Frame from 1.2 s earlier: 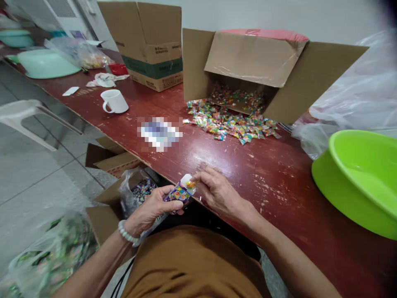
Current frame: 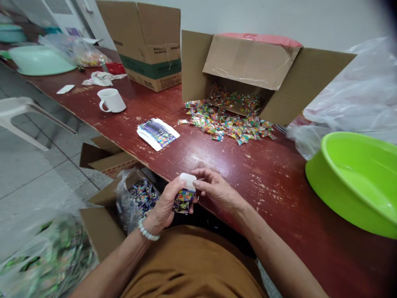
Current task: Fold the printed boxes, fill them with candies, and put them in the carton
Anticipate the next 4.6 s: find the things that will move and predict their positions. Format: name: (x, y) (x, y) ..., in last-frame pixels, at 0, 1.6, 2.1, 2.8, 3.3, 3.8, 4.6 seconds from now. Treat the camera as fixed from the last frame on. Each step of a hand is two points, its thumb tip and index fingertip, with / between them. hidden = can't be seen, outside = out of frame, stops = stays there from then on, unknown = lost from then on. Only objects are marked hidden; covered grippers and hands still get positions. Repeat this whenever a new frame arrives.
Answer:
small purple printed box: hidden hidden (164, 138) (184, 189) (183, 184) (192, 180) (186, 194)
left hand: (188, 179)/(194, 185) (139, 183)/(139, 175) (166, 143)/(159, 137) (182, 191)/(198, 196) (197, 186)/(196, 187) (191, 182)/(185, 163) (187, 171)/(199, 176)
right hand: (192, 181)/(192, 174) (196, 188)/(195, 183) (195, 185)/(192, 184) (190, 172)/(186, 164) (189, 179)/(184, 177) (195, 171)/(198, 162) (193, 178)/(192, 181)

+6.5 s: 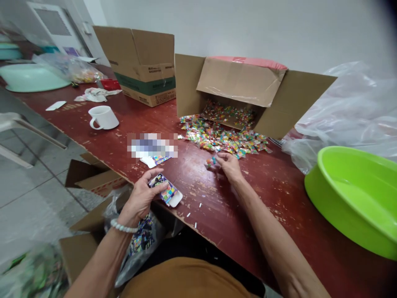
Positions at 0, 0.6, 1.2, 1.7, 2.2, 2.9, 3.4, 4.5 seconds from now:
small purple printed box: (166, 190) (180, 207) (185, 215) (185, 216) (187, 220) (166, 217) hidden hidden
small purple printed box: hidden hidden hidden hidden hidden hidden (160, 158) (180, 217)
colorful wrapped candy packet: (211, 166) (194, 189) hidden hidden hidden hidden hidden hidden
left hand: (174, 182)/(165, 173) (184, 212)/(176, 196) (185, 196)/(196, 199) (188, 194)/(194, 198) (183, 189)/(201, 194) (165, 196)/(176, 193) (131, 203)/(130, 198) (181, 234)/(193, 222)

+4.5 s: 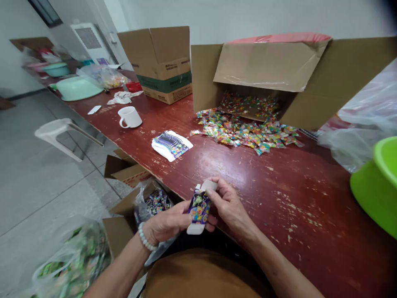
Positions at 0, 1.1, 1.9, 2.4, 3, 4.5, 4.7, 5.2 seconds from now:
small purple printed box: (199, 209) (208, 207) (210, 212) (207, 218) (210, 216) (213, 213) (213, 211) (204, 237)
left hand: (201, 225)/(211, 215) (206, 200)/(202, 187) (209, 200)/(206, 195) (201, 191)/(218, 209) (206, 193)/(218, 194) (210, 196)/(219, 195) (215, 196)/(223, 198) (201, 227)/(199, 221)
right hand: (205, 189)/(203, 185) (212, 191)/(211, 188) (211, 192)/(213, 186) (213, 198)/(213, 199) (212, 195)/(211, 196) (215, 194)/(211, 194) (214, 200)/(209, 202) (255, 152)/(255, 147)

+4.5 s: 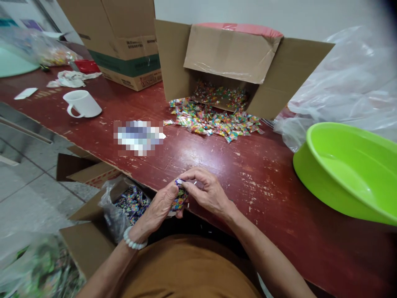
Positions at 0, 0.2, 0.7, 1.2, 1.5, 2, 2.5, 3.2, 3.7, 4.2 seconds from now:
small purple printed box: (180, 199) (180, 198) (173, 227) (150, 220) (166, 196) (192, 191) (193, 201) (191, 191) (184, 197) (180, 203)
colorful wrapped candy packet: hidden hidden hidden (231, 137) (226, 143) (224, 152) (198, 176) (194, 175) hidden hidden
left hand: (179, 184)/(191, 183) (184, 183)/(194, 184) (172, 215)/(172, 210) (155, 221)/(165, 212) (174, 195)/(177, 184) (198, 193)/(201, 180) (198, 201)/(201, 186) (196, 198)/(199, 179) (185, 180)/(193, 178) (181, 175)/(192, 178)
right hand: (185, 181)/(180, 182) (184, 188)/(179, 190) (225, 140)/(225, 135) (232, 135)/(232, 130) (226, 142)/(225, 140) (229, 143)/(233, 142) (204, 171)/(209, 170) (202, 170)/(205, 168) (199, 182)/(194, 179) (191, 186)/(185, 189)

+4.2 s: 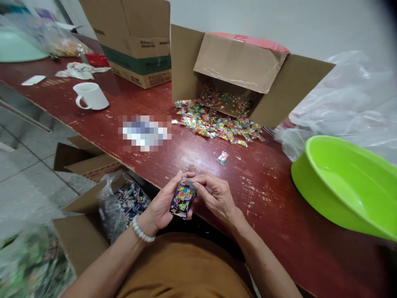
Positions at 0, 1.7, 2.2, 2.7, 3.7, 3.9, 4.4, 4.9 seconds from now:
small purple printed box: hidden hidden (153, 138) (159, 150) (179, 187) (184, 186) (179, 202) (178, 200)
right hand: (195, 184)/(189, 187) (190, 197)/(193, 187) (199, 176)/(201, 173) (197, 172)/(200, 167) (184, 178)/(182, 175) (188, 176)/(194, 165) (185, 181)/(189, 180) (185, 185)/(186, 184)

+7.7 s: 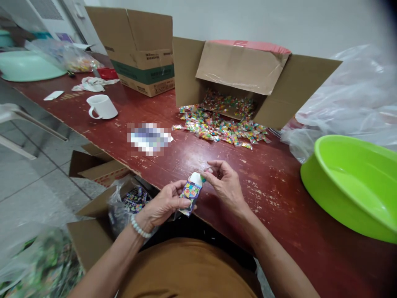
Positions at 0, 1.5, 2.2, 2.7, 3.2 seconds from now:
small purple printed box: (190, 195) (187, 197) (132, 190) hidden hidden
left hand: (194, 202)/(194, 187) (184, 171)/(202, 174) (128, 182)/(132, 179) (152, 153)/(146, 144) (159, 150)/(154, 149)
right hand: (203, 172)/(207, 164) (192, 180)/(192, 183) (196, 195)/(196, 183) (197, 198)/(196, 194) (199, 191)/(199, 186)

